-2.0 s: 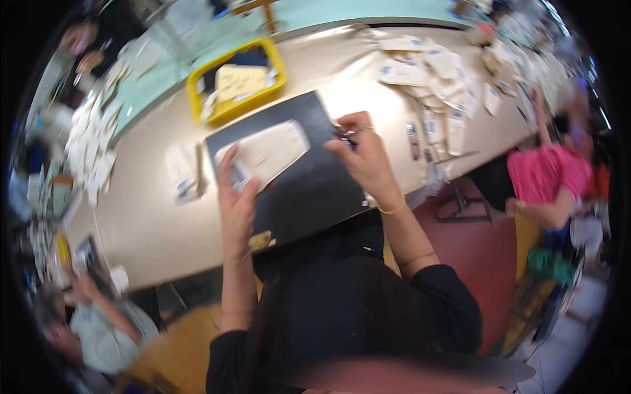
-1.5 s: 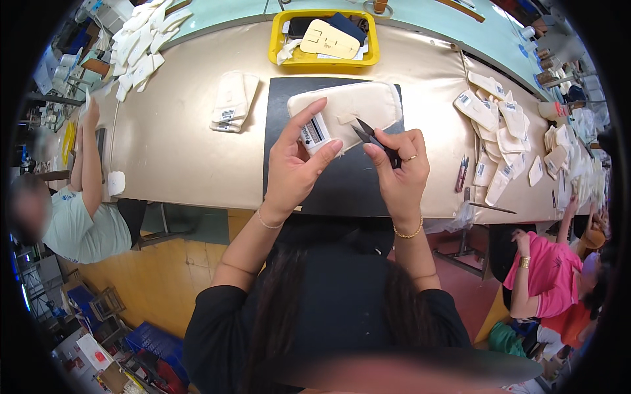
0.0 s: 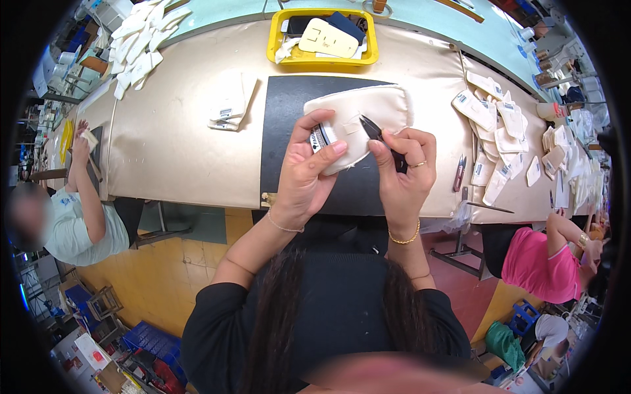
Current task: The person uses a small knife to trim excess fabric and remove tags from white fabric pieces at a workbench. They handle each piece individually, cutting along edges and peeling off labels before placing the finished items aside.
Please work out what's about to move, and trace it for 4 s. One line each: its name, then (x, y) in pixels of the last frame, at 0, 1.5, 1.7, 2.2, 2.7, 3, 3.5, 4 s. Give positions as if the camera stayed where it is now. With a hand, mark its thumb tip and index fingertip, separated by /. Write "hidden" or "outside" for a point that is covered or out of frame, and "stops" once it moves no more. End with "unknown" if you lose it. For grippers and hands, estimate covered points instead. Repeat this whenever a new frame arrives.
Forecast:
cream fabric shoe tongue with label: (357, 122) (348, 128) (348, 128) (347, 131) (347, 110) (349, 118) (348, 125) (340, 137)
black thread snips with purple handle: (383, 141) (372, 154) (373, 154) (388, 155) (371, 148) (367, 148) (368, 156) (371, 153)
left hand: (342, 148)/(327, 111) (345, 153)/(337, 123) (344, 152)/(337, 123) (336, 156)/(330, 118) (334, 150)/(314, 96) (329, 151)/(322, 105) (319, 148)/(323, 115) (325, 151)/(310, 116)
right hand: (372, 142)/(385, 135) (362, 157)/(373, 145) (363, 158)/(374, 146) (375, 158)/(389, 147) (355, 155)/(371, 141) (355, 155)/(369, 141) (356, 164)/(369, 147) (358, 160)/(368, 139)

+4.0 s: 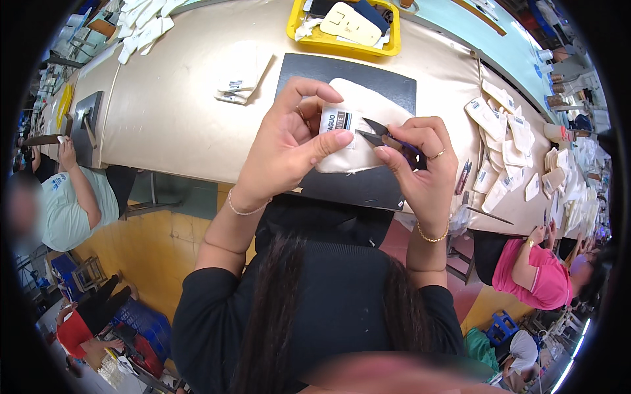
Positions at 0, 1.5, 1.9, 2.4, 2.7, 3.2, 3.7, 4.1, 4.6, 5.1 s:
cream fabric shoe tongue with label: (367, 123) (373, 127) (374, 129) (377, 132) (373, 132) (370, 91) (367, 89) (371, 89) (362, 81) (388, 110)
black thread snips with purple handle: (392, 144) (405, 153) (399, 154) (400, 155) (402, 156) (405, 161) (393, 154) (392, 154) (402, 156) (389, 150)
left hand: (349, 135)/(336, 96) (357, 133)/(347, 92) (357, 144)/(347, 98) (358, 145)/(351, 99) (355, 144)/(349, 97) (349, 125)/(334, 64) (354, 137)/(330, 68) (352, 135)/(327, 65) (344, 132)/(321, 66) (332, 110)/(371, 107)
right hand: (377, 149)/(392, 130) (392, 156)/(409, 148) (388, 159)/(405, 150) (389, 160)/(406, 149) (384, 161)/(404, 149) (383, 165)/(408, 150) (373, 161)/(398, 147) (373, 160)/(397, 148) (385, 158)/(405, 148) (364, 157)/(394, 140)

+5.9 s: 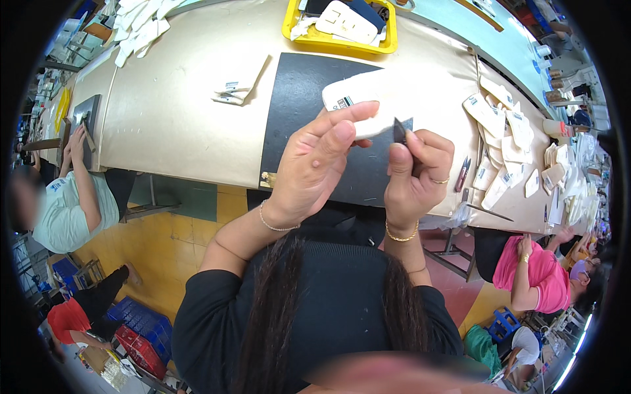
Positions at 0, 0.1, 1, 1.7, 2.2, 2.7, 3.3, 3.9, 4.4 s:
cream fabric shoe tongue with label: (385, 98) (387, 97) (394, 114) (352, 95) (342, 90) (342, 91) (356, 101) (356, 111) (359, 115)
black thread snips with purple handle: (401, 140) (412, 142) (386, 143) (384, 161) (378, 161) (374, 163) (385, 150) stops
left hand: (343, 125)/(375, 106) (338, 119)/(366, 97) (364, 157)/(357, 116) (332, 140)/(341, 141) (329, 145)/(340, 148) (332, 151)/(347, 155) (328, 135)/(299, 83) (326, 134)/(308, 81) (330, 138)/(321, 94)
right hand: (387, 144)/(406, 138) (397, 148)/(415, 142) (365, 150)/(391, 135) (367, 171)/(387, 154) (361, 172)/(380, 156) (359, 168)/(377, 157) (364, 158)/(389, 132) (366, 149)/(383, 125) (364, 151)/(381, 129)

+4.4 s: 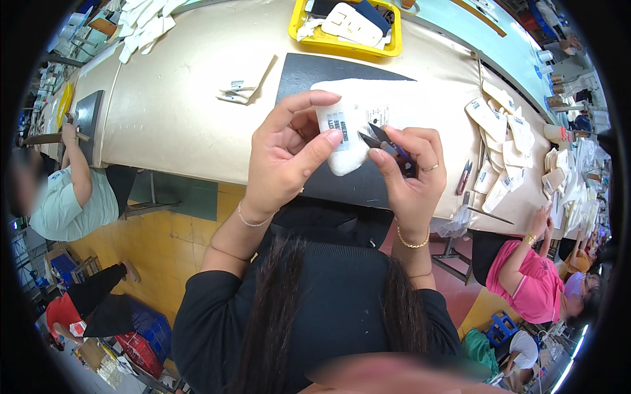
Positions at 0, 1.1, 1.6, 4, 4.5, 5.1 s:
cream fabric shoe tongue with label: (367, 116) (384, 106) (384, 106) (396, 128) (389, 138) (390, 139)
black thread snips with purple handle: (390, 149) (397, 151) (393, 152) (401, 162) (401, 161) (408, 166)
left hand: (337, 137)/(330, 94) (356, 143)/(337, 97) (360, 142)/(339, 98) (363, 162)/(344, 109) (357, 159)/(349, 98) (359, 160)/(354, 97)
right hand: (370, 152)/(387, 130) (374, 160)/(398, 136) (372, 160)/(391, 138) (384, 171)/(404, 150) (383, 170)/(400, 148) (388, 173)/(405, 151)

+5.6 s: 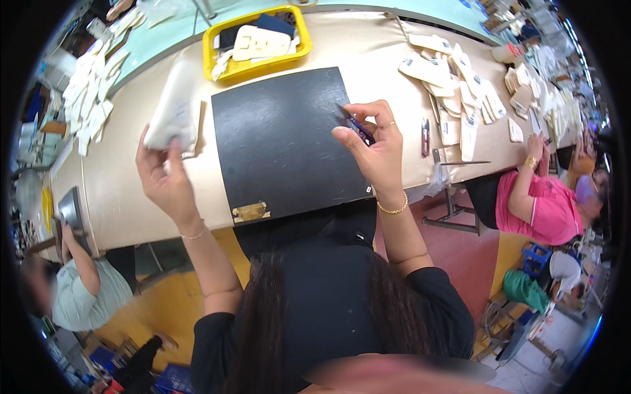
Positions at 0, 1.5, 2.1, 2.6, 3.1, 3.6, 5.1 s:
cream fabric shoe tongue with label: (175, 106) (165, 139) stops
cream fabric shoe tongue with label: (423, 70) (285, 111) (304, 122) (306, 125) (300, 110) (304, 100) (310, 92)
black thread snips with purple handle: (356, 127) (316, 139) (303, 147) (301, 150) (327, 137) (307, 154) (317, 154)
left hand: (178, 145)/(154, 129) (262, 141)/(225, 113) (266, 160)/(254, 127) (264, 161)/(257, 126) (265, 152)/(251, 121) (267, 161)/(246, 126) (270, 168)/(246, 134)
right hand: (337, 126)/(345, 110) (305, 149)/(310, 127) (298, 158)/(297, 134) (300, 156)/(296, 139) (311, 148)/(320, 127) (295, 166)/(304, 143) (305, 164)/(317, 144)

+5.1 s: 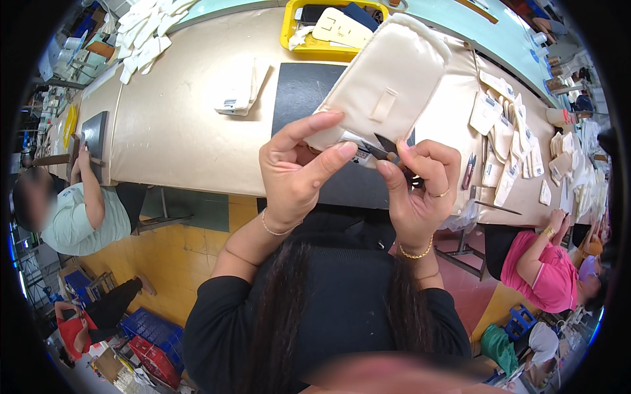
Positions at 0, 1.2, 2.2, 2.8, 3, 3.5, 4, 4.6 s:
cream fabric shoe tongue with label: (385, 94) (383, 107) (383, 107) (384, 110) (386, 108) (381, 114) (388, 117) (378, 121)
black thread snips with purple handle: (392, 156) (386, 156) (396, 156) (390, 154) (391, 153) (405, 145) (384, 138) (412, 138)
left hand: (348, 153)/(335, 112) (353, 152)/(344, 114) (354, 148)/(344, 109) (351, 142)/(346, 107) (355, 144)/(346, 108) (358, 144)/(336, 96) (362, 152)/(353, 118) (346, 148)/(340, 122)
right hand: (377, 161)/(397, 147) (375, 162)/(389, 140) (386, 160)/(399, 145) (382, 158)/(391, 143) (386, 158)/(395, 143) (392, 152)/(408, 135) (373, 146)/(386, 126) (403, 144)/(413, 130)

